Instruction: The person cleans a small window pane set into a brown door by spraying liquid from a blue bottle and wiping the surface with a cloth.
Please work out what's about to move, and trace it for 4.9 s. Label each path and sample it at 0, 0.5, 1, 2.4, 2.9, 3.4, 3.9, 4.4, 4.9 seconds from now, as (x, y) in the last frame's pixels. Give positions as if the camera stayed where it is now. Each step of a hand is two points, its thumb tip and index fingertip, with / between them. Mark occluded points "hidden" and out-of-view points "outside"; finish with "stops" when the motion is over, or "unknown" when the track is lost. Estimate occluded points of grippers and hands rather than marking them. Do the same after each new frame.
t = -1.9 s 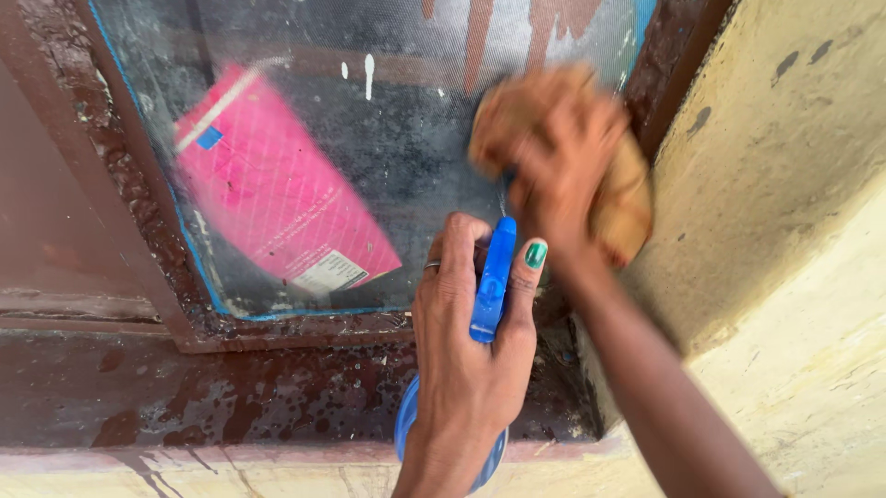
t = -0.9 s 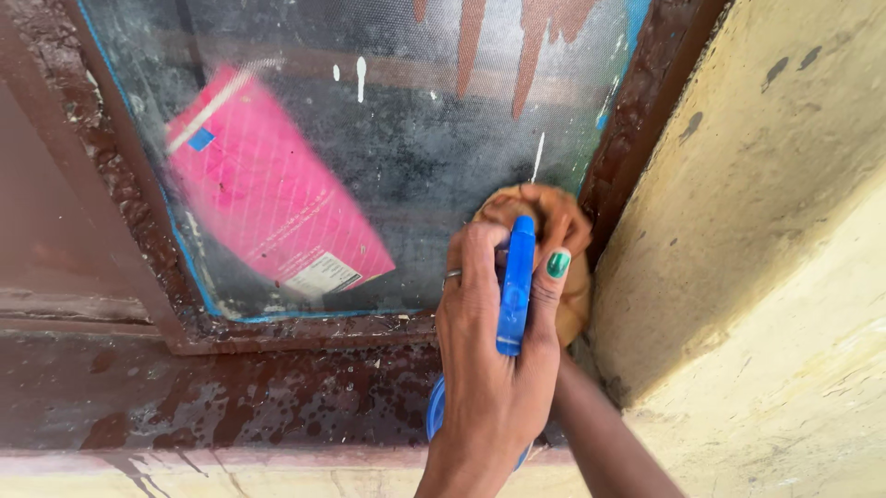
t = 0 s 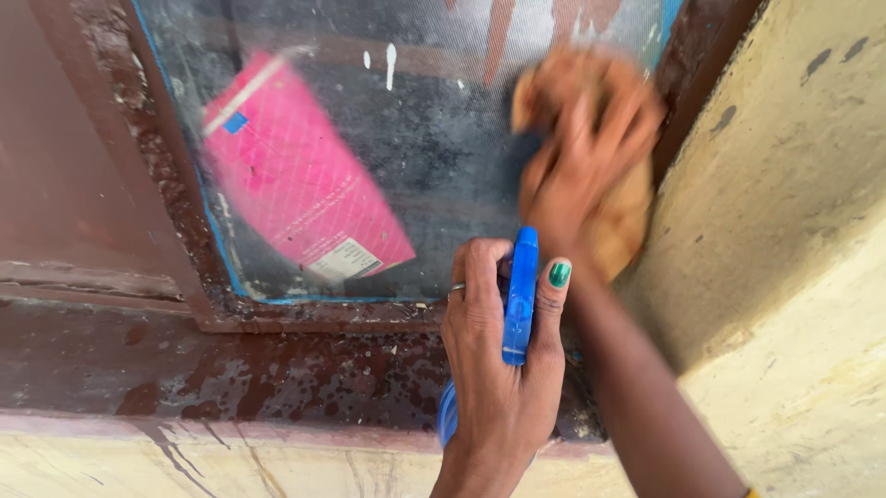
blue spray bottle: (518, 329) (487, 343) (457, 353) (343, 320) (286, 320) (218, 327) (159, 325) (133, 326) (160, 327)
tan cleaning cloth: (592, 152) (583, 124) (580, 81) (440, 174) (408, 149) (374, 175) (334, 144) (302, 92) (322, 107)
left hand: (562, 257)/(524, 263) (530, 269)/(494, 278) (493, 268)/(459, 284) (375, 242)/(342, 256) (320, 240)/(294, 257) (255, 232)/(229, 247) (181, 229)/(165, 240) (157, 230)/(144, 249) (188, 233)/(172, 250)
right hand: (560, 130)/(571, 92) (539, 95)/(538, 58) (518, 61)/(494, 16) (337, 184)/(308, 168) (297, 129)/(273, 120) (249, 192)/(232, 159) (213, 127)/(181, 88) (199, 62)/outside (222, 88)/(151, 25)

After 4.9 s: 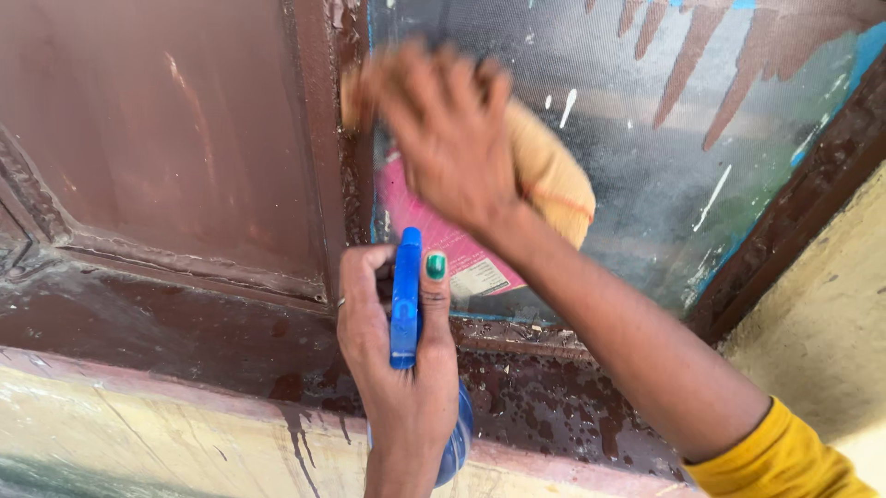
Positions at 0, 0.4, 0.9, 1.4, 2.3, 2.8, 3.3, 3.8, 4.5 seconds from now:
blue spray bottle: (404, 332) (458, 335) (484, 332) (544, 343) (610, 325) (666, 343) (691, 366) (699, 362) (707, 381)
tan cleaning cloth: (498, 145) (623, 73) (675, 91) (709, 124) (692, 248) (737, 230) (766, 204) (784, 182) (694, 279)
left hand: (434, 253)/(412, 267) (495, 260)/(468, 270) (524, 265)/(501, 272) (593, 272)/(559, 283) (666, 259)/(627, 272) (721, 283)/(678, 288) (754, 305)/(709, 312) (765, 304)/(719, 305) (770, 323)/(719, 323)
right hand: (413, 126)/(380, 77) (516, 61)/(490, 24) (564, 99)/(531, 64) (614, 123)/(583, 97) (612, 223)/(609, 191) (678, 200)/(671, 163) (722, 181)/(722, 133) (741, 172)/(736, 119) (661, 247)/(642, 214)

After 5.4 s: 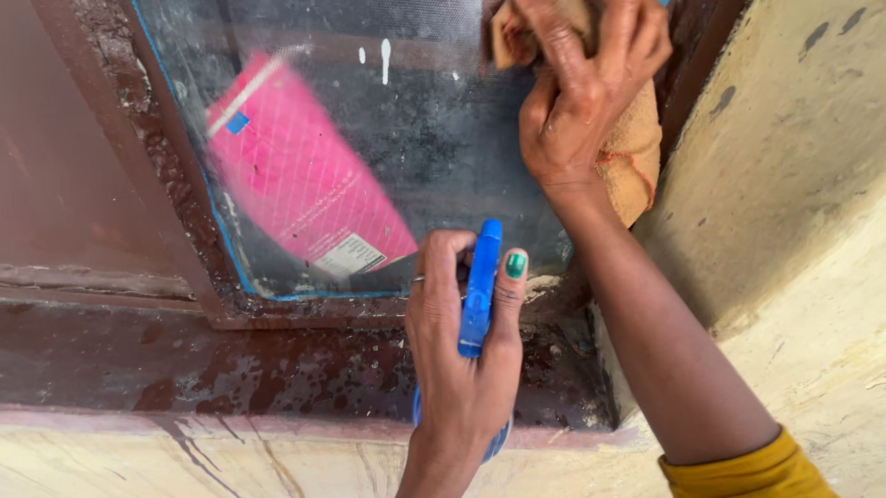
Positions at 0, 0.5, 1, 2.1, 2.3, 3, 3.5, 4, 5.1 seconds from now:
blue spray bottle: (475, 324) (496, 335) (509, 324) (446, 274) (420, 281) (322, 282) (269, 291) (199, 285) (142, 316)
tan cleaning cloth: (602, 97) (606, 133) (585, 207) (526, 160) (571, 52) (446, 132) (399, 89) (393, 65) (312, 38)
left hand: (515, 254)/(485, 263) (547, 261)/(517, 266) (560, 255)/(529, 265) (485, 192)/(455, 207) (459, 203)/(428, 221) (351, 189)/(324, 214) (295, 205)/(272, 218) (215, 196)/(197, 218) (169, 226)/(163, 248)
right hand: (524, 92)/(501, 48) (568, 125)/(576, 91) (540, 184)/(548, 169) (470, 139)/(438, 113) (493, 24)/outside (379, 103)/(350, 61) (318, 43)/outside (291, 51)/outside (157, 4)/outside

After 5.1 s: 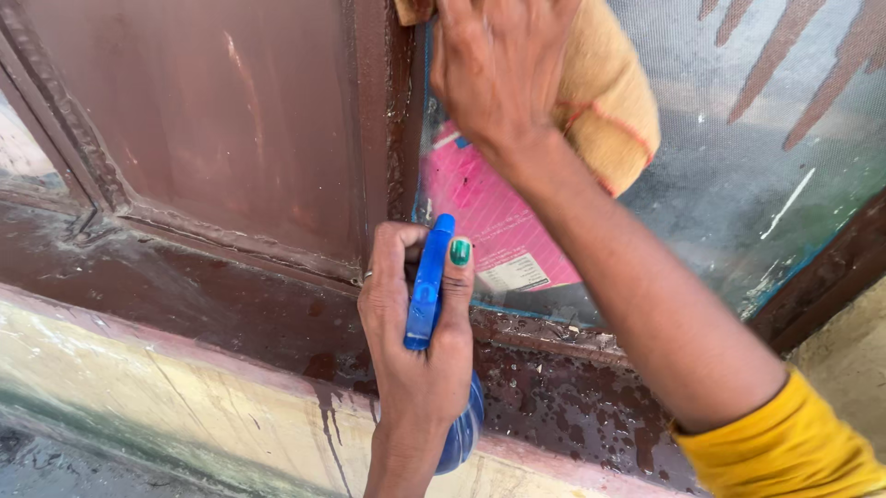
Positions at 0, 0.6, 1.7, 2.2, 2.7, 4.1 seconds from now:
blue spray bottle: (422, 315) (465, 325) (618, 343) (686, 338) (751, 349) (732, 383)
tan cleaning cloth: (574, 76) (678, 85) (863, 119) (789, 187) (762, 238) (833, 241)
left hand: (460, 240)/(442, 257) (510, 252)/(487, 264) (676, 280)/(638, 288) (762, 264)/(713, 267) (835, 289)/(777, 283) (801, 326)/(755, 338)
right hand: (445, 37)/outside (570, 47)/(548, 2) (733, 105)/(727, 65) (688, 176)/(680, 149) (702, 209)/(723, 171) (793, 231)/(795, 184)

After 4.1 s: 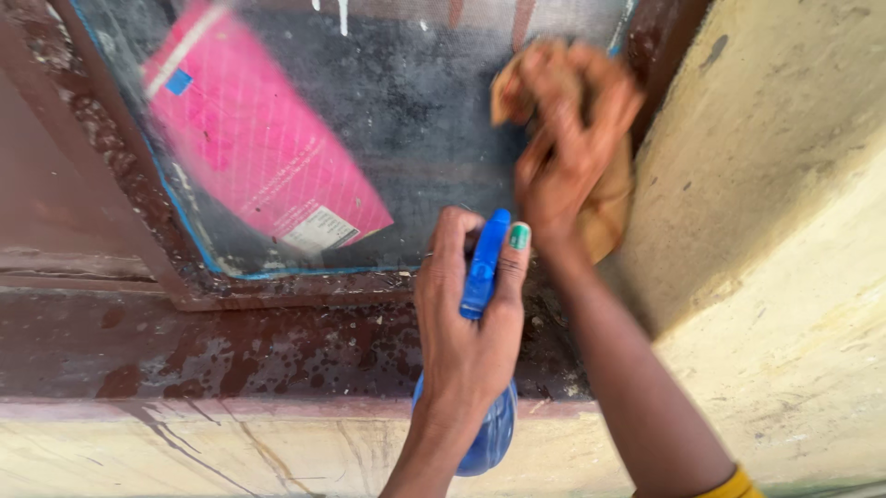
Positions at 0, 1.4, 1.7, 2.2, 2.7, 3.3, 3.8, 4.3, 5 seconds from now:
blue spray bottle: (476, 293) (470, 377) (479, 385) (443, 393) (396, 369) (334, 356) (298, 348) (219, 361) (147, 364)
tan cleaning cloth: (574, 138) (515, 266) (555, 194) (565, 184) (510, 175) (469, 164) (412, 175) (386, 235) (317, 154)
left hand: (522, 225)/(494, 245) (502, 321)/(473, 324) (509, 321)/(476, 328) (472, 330)/(444, 337) (423, 296)/(396, 314) (356, 284)/(331, 295) (323, 275)/(303, 291) (244, 287)/(226, 305) (176, 291)/(152, 311)
right hand: (545, 135)/(534, 86) (439, 259)/(454, 225) (540, 176)/(556, 142) (521, 169)/(510, 133) (432, 171)/(437, 152) (424, 148)/(386, 119) (317, 201)/(299, 189) (284, 262)/(273, 251) (219, 180)/(169, 170)

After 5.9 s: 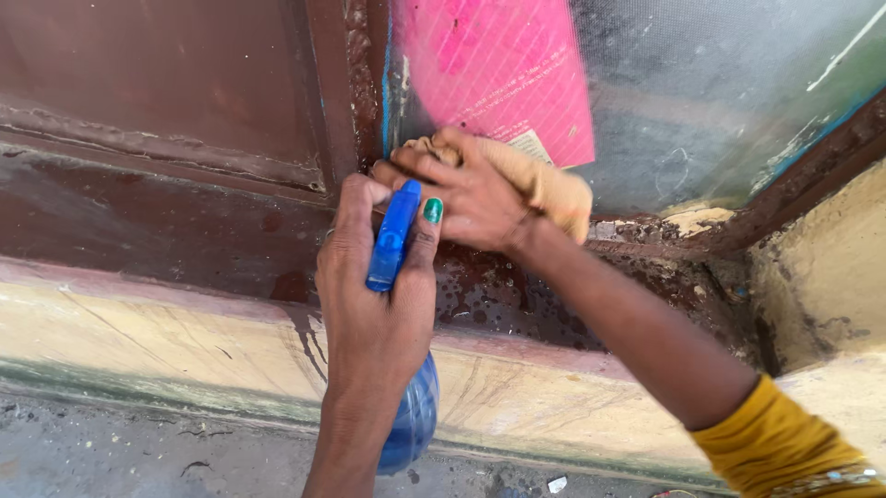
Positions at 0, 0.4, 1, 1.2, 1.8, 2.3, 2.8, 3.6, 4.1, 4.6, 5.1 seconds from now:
blue spray bottle: (383, 267) (389, 264) (427, 300) (472, 316) (522, 320) (618, 319) (664, 314) (747, 330) (760, 338) (740, 347) (771, 333)
tan cleaning cloth: (509, 177) (534, 104) (547, 145) (578, 180) (632, 174) (678, 201) (692, 221) (809, 161) (801, 171) (751, 219) (710, 210)
left hand: (429, 208)/(406, 215) (442, 202)/(414, 208) (474, 244)/(447, 246) (513, 258)/(485, 257) (573, 260)/(542, 271) (673, 259)/(626, 247) (724, 263)/(679, 264) (813, 271)/(756, 274) (831, 286)/(768, 281) (808, 297)/(756, 307) (845, 275)/(786, 265)
right hand: (409, 192)/(383, 184) (479, 94)/(464, 56) (491, 131)/(464, 109) (495, 185)/(467, 176) (547, 176)/(518, 177) (579, 201)/(557, 184) (599, 225)/(588, 200) (761, 148)/(726, 136) (722, 193)/(723, 173) (701, 211)/(693, 202) (646, 182)/(641, 160)

